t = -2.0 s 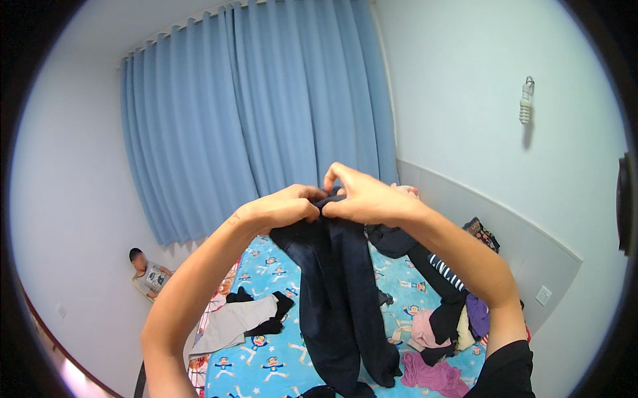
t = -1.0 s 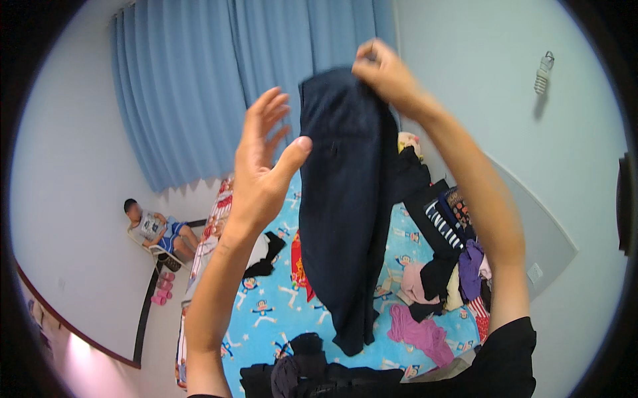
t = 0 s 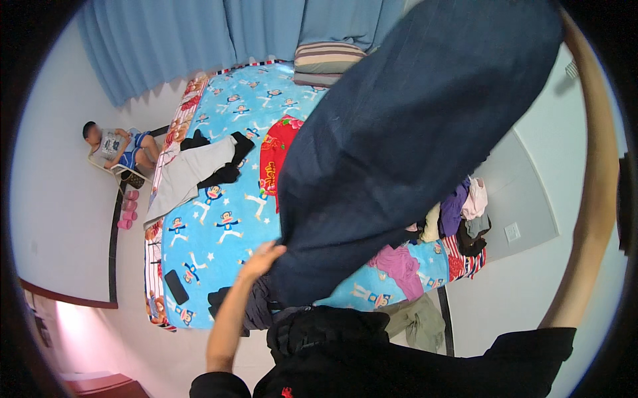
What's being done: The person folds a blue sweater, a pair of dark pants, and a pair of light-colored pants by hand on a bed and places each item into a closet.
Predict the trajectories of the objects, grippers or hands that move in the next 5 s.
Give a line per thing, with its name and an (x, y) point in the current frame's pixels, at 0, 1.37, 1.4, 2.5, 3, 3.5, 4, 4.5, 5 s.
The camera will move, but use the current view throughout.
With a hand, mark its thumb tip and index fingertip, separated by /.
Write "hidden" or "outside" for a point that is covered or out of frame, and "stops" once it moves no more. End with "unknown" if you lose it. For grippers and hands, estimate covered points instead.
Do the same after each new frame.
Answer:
dark navy pants: (384, 159) (309, 200) (309, 199) (284, 204) (285, 211) (289, 196) (288, 210) (282, 191) (289, 220)
left hand: (284, 245)/(282, 238) (223, 211)/(225, 216) (224, 208)/(228, 212) (191, 204)/(192, 204) (212, 199)/(208, 204) (218, 207)/(218, 198) (164, 242)/(164, 252) (175, 222)/(175, 219) (179, 245)/(179, 242)

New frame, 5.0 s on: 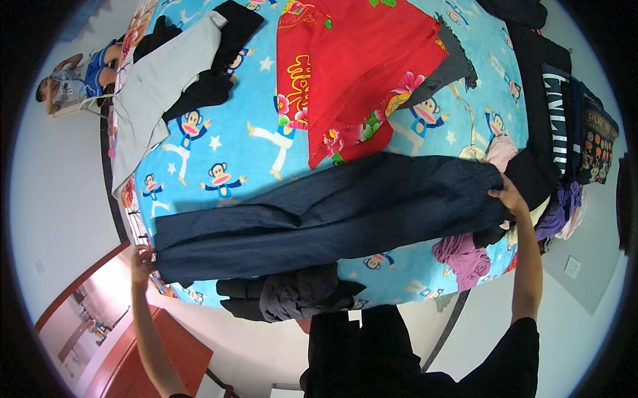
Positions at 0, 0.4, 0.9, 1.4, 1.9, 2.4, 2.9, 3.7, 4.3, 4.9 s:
dark navy pants: (334, 214) (334, 219) (345, 283) (314, 244) (322, 194) (330, 184) (332, 185) (334, 186) (311, 184) (302, 193)
left hand: (149, 253)/(148, 245) (197, 249)/(188, 248) (159, 316)/(141, 297) (124, 242)/(133, 237) (187, 220)/(169, 228) (131, 225)/(132, 227) (167, 229)/(159, 220) (164, 248)/(163, 245) (125, 226)/(129, 222) (171, 216)/(164, 220)
right hand: (488, 191)/(489, 170) (481, 212)/(485, 194) (532, 249)/(539, 230) (515, 135)/(503, 139) (456, 157)/(472, 155) (481, 148)/(480, 143) (461, 148)/(469, 128) (507, 172)/(505, 162) (485, 139)/(484, 134) (490, 146)/(489, 137)

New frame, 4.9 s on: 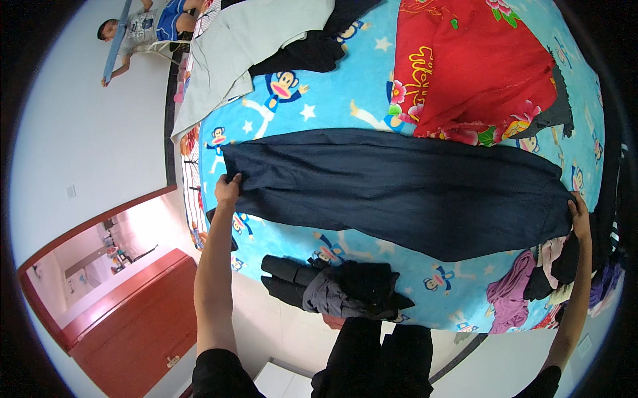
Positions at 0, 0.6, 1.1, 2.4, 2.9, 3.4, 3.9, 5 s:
dark navy pants: (399, 189) (383, 190) (388, 191) (392, 188) (414, 180) (410, 182) (420, 186) (395, 183)
left hand: (242, 172)/(231, 174) (201, 175)/(205, 177) (225, 191)/(228, 192) (229, 164)/(229, 153) (198, 168)/(193, 145) (227, 171)/(226, 168) (212, 199)/(211, 199) (217, 153)/(217, 143)
right hand: (570, 198)/(570, 189) (567, 198)/(567, 190) (566, 195)/(566, 187) (568, 197)/(569, 191) (575, 182)/(574, 177) (557, 193)/(552, 188) (564, 179)/(561, 173) (551, 177)/(559, 160)

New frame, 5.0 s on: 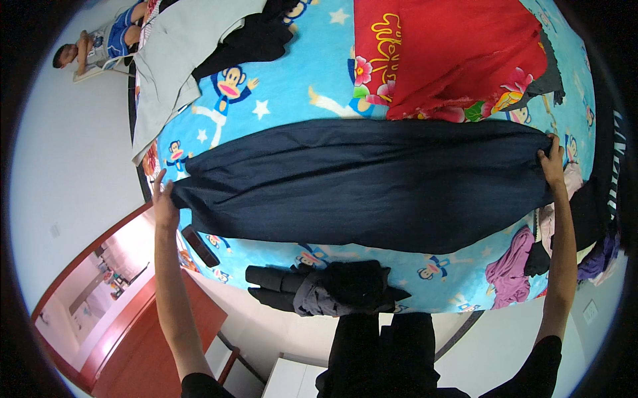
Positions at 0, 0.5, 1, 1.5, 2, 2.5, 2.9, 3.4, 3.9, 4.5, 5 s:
dark navy pants: (369, 184) (378, 180) (397, 181) (417, 176) (409, 178) (417, 180) (453, 233) outside hidden outside (470, 352)
left hand: (171, 178)/(169, 167) (165, 187)/(170, 183) (193, 217)/(195, 219) (210, 183)/(210, 184) (192, 195)/(204, 185) (167, 199)/(186, 188) (140, 293)/(148, 262) unknown
right hand: (543, 149)/(550, 130) (549, 145)/(560, 132) (550, 159)/(545, 159) (554, 159)/(559, 149) (539, 158)/(542, 157) (552, 162)/(550, 158) (565, 200)/(585, 196) unknown

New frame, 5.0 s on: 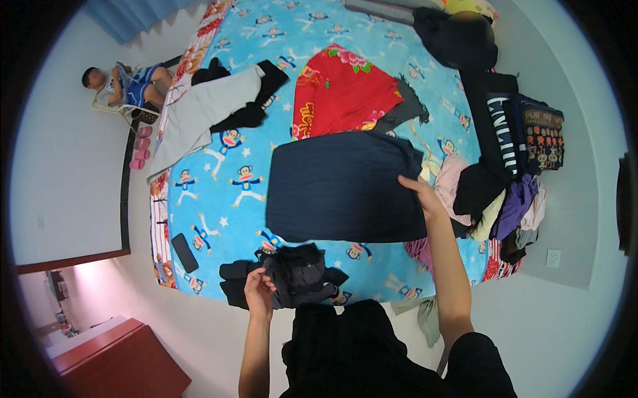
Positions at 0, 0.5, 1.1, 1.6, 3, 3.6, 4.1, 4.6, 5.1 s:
dark navy pants: (344, 187) (334, 201) (337, 210) (343, 210) (337, 201) (324, 195) (333, 199) (339, 199) (301, 190)
left hand: (255, 272)/(262, 268) (358, 218)/(360, 206) (336, 185)/(335, 165) (351, 185)/(348, 164) (335, 202)/(336, 182) (379, 206)/(382, 185) (276, 161)/(272, 148) (258, 195)/(254, 180) (255, 196)/(251, 181)
right hand: (399, 176)/(393, 165) (399, 186)/(405, 193) (404, 192)/(408, 197) (402, 195)/(410, 194) (404, 187)/(412, 193) (402, 188)/(408, 193) (401, 187)/(407, 194) (397, 196)/(401, 196) (290, 173)/(301, 167)

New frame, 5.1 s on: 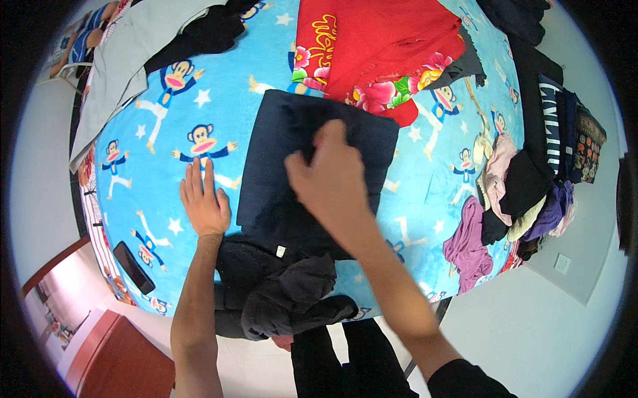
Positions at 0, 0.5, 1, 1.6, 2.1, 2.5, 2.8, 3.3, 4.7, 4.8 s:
dark navy pants: (304, 169) (303, 169) (303, 169) (303, 169) (303, 169) (303, 169) (303, 169) (301, 168) outside outside
left hand: (218, 186)/(208, 158) (218, 188)/(208, 158) (297, 172)/(296, 136) (329, 166)/(329, 129) (328, 171)/(324, 125) (320, 199)/(320, 125) (324, 189)/(321, 124) (286, 158)/(246, 150) outside outside
right hand: (298, 150)/(325, 137) (303, 164)/(316, 130) (338, 172)/(360, 140) (340, 183)/(361, 149) (376, 194)/(392, 161) (344, 258)/(344, 231) (342, 212)/(347, 183) (370, 162)/(383, 145) outside outside

